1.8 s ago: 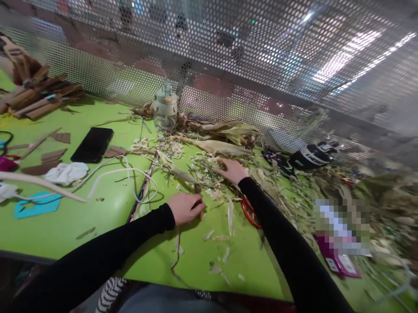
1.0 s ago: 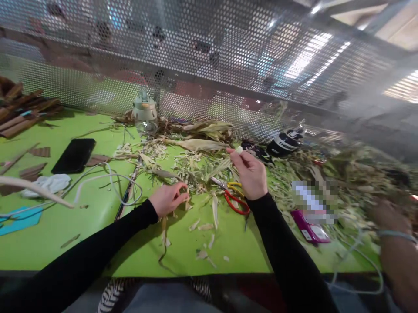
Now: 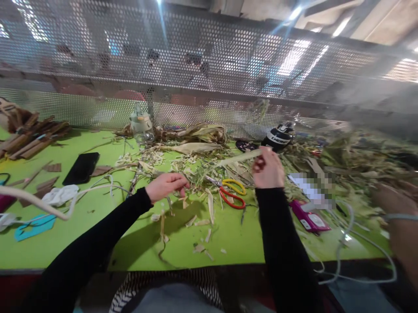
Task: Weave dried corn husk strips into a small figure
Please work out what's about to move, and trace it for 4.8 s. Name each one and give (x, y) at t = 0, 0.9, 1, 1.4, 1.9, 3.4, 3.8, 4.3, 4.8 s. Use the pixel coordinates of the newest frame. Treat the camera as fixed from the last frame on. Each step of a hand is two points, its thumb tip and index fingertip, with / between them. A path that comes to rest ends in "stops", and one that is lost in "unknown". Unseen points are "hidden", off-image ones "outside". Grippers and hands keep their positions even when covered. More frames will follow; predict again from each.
pale dried corn husk strip: (240, 157) (182, 159) (181, 161) (178, 163) (186, 167) (188, 171) (185, 170) (188, 170) (191, 166)
red and yellow handled scissors: (227, 190) (226, 188) (226, 187) (236, 185) (231, 194) (227, 195) (232, 190) (227, 186) (227, 186)
left hand: (187, 179)/(187, 186) (190, 167)/(186, 169) (190, 167)/(183, 170) (185, 168)/(177, 170) (193, 179)/(184, 180) (193, 183)/(186, 182) (193, 178)/(184, 178) (197, 183)/(188, 183) (198, 192)/(192, 187)
right hand: (260, 146)/(257, 151) (232, 194)/(231, 186) (231, 194)/(229, 187) (240, 192)/(243, 190) (224, 211)/(232, 197) (222, 210)/(230, 200) (226, 198)/(234, 193) (195, 190)/(193, 189) (199, 182)/(199, 184)

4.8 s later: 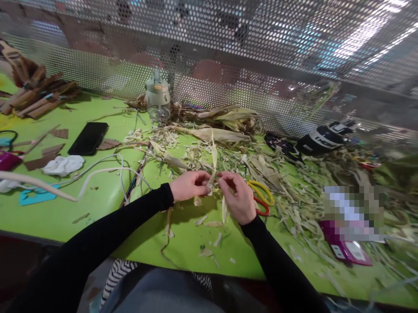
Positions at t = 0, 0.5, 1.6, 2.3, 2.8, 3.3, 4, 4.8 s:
pale dried corn husk strip: (214, 159) (205, 160) (202, 154) (210, 163) (211, 168) (213, 170) (210, 165) (215, 175)
red and yellow handled scissors: (259, 195) (259, 195) hidden (263, 205) (262, 206) (260, 208) (260, 205) (266, 206)
left hand: (218, 193)/(211, 184) (216, 174)/(213, 177) (210, 167)/(204, 170) (216, 177)/(205, 181) (217, 180)/(206, 184) (218, 184)/(207, 186) (217, 181)/(207, 183) (219, 185)/(212, 186)

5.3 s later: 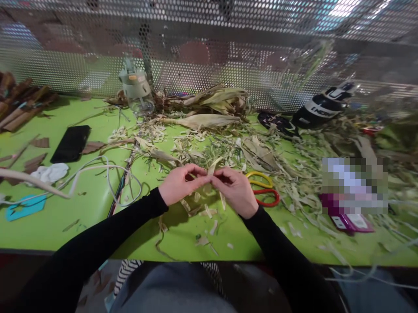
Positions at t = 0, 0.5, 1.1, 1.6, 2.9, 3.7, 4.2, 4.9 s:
pale dried corn husk strip: (213, 167) (203, 172) (203, 160) (198, 162) (207, 158) (205, 166) (205, 162) (204, 167)
left hand: (211, 183)/(206, 179) (204, 169)/(200, 173) (207, 172)/(200, 171) (207, 173)/(199, 176) (210, 179)/(205, 178) (206, 178)/(201, 176) (207, 181)/(202, 174) (204, 177)/(201, 173)
right hand: (207, 176)/(211, 182) (205, 183)/(207, 187) (206, 182)/(209, 183) (206, 185)/(203, 184) (211, 181)/(214, 177) stops

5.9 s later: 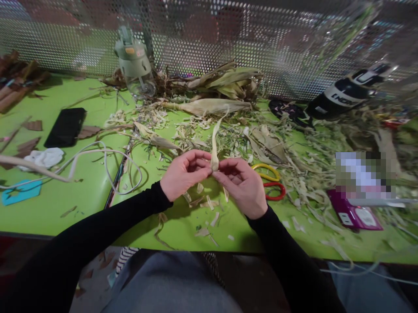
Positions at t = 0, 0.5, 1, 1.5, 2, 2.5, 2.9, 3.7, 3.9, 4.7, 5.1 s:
pale dried corn husk strip: (215, 149) (206, 150) (217, 148) (213, 153) (219, 142) (214, 150) (209, 150) (217, 149) (217, 149) (218, 149) (217, 146)
left hand: (214, 171)/(210, 160) (210, 173)/(205, 163) (213, 174)/(211, 167) (211, 171)/(208, 166) (217, 173)/(212, 167) (213, 173)/(209, 169) (214, 171)/(208, 170) (218, 176)/(210, 170) (214, 174)/(209, 170) (209, 172)/(210, 165) (214, 174)/(212, 170)

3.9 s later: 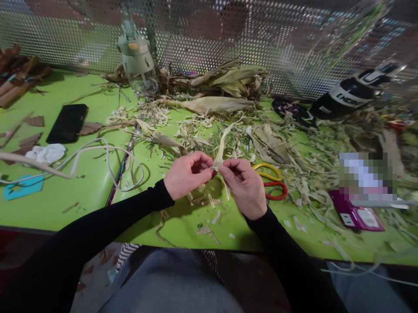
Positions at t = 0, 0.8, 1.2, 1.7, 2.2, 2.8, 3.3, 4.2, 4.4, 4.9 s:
pale dried corn husk strip: (221, 147) (221, 147) (220, 144) (219, 147) (218, 149) (222, 145) (212, 155) (216, 152) (221, 154) (228, 174)
right hand: (220, 167)/(221, 169) (220, 166)/(221, 169) (222, 165)/(222, 170) (218, 170)/(221, 167) (220, 170)/(221, 168) (220, 169)/(221, 168) (216, 177)/(218, 177) (221, 173)/(223, 170) (219, 173)/(220, 169) (222, 169)/(223, 170)

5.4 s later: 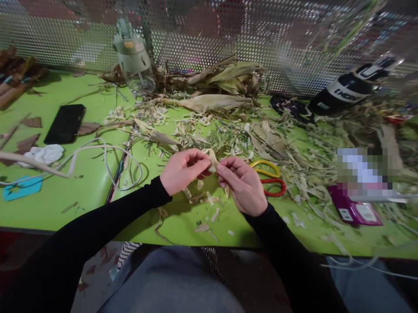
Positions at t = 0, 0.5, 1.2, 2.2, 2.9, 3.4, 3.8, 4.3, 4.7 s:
pale dried corn husk strip: (212, 158) (213, 161) (223, 160) (223, 164) (229, 163) (216, 163) (216, 159) (211, 157) (222, 161)
left hand: (212, 161)/(208, 165) (213, 168)/(207, 166) (216, 171)/(211, 169) (214, 169)/(209, 167) (218, 175)/(216, 172) (214, 172)/(208, 169) (213, 169)/(208, 167) (213, 170)/(208, 168) (218, 174)/(212, 170)

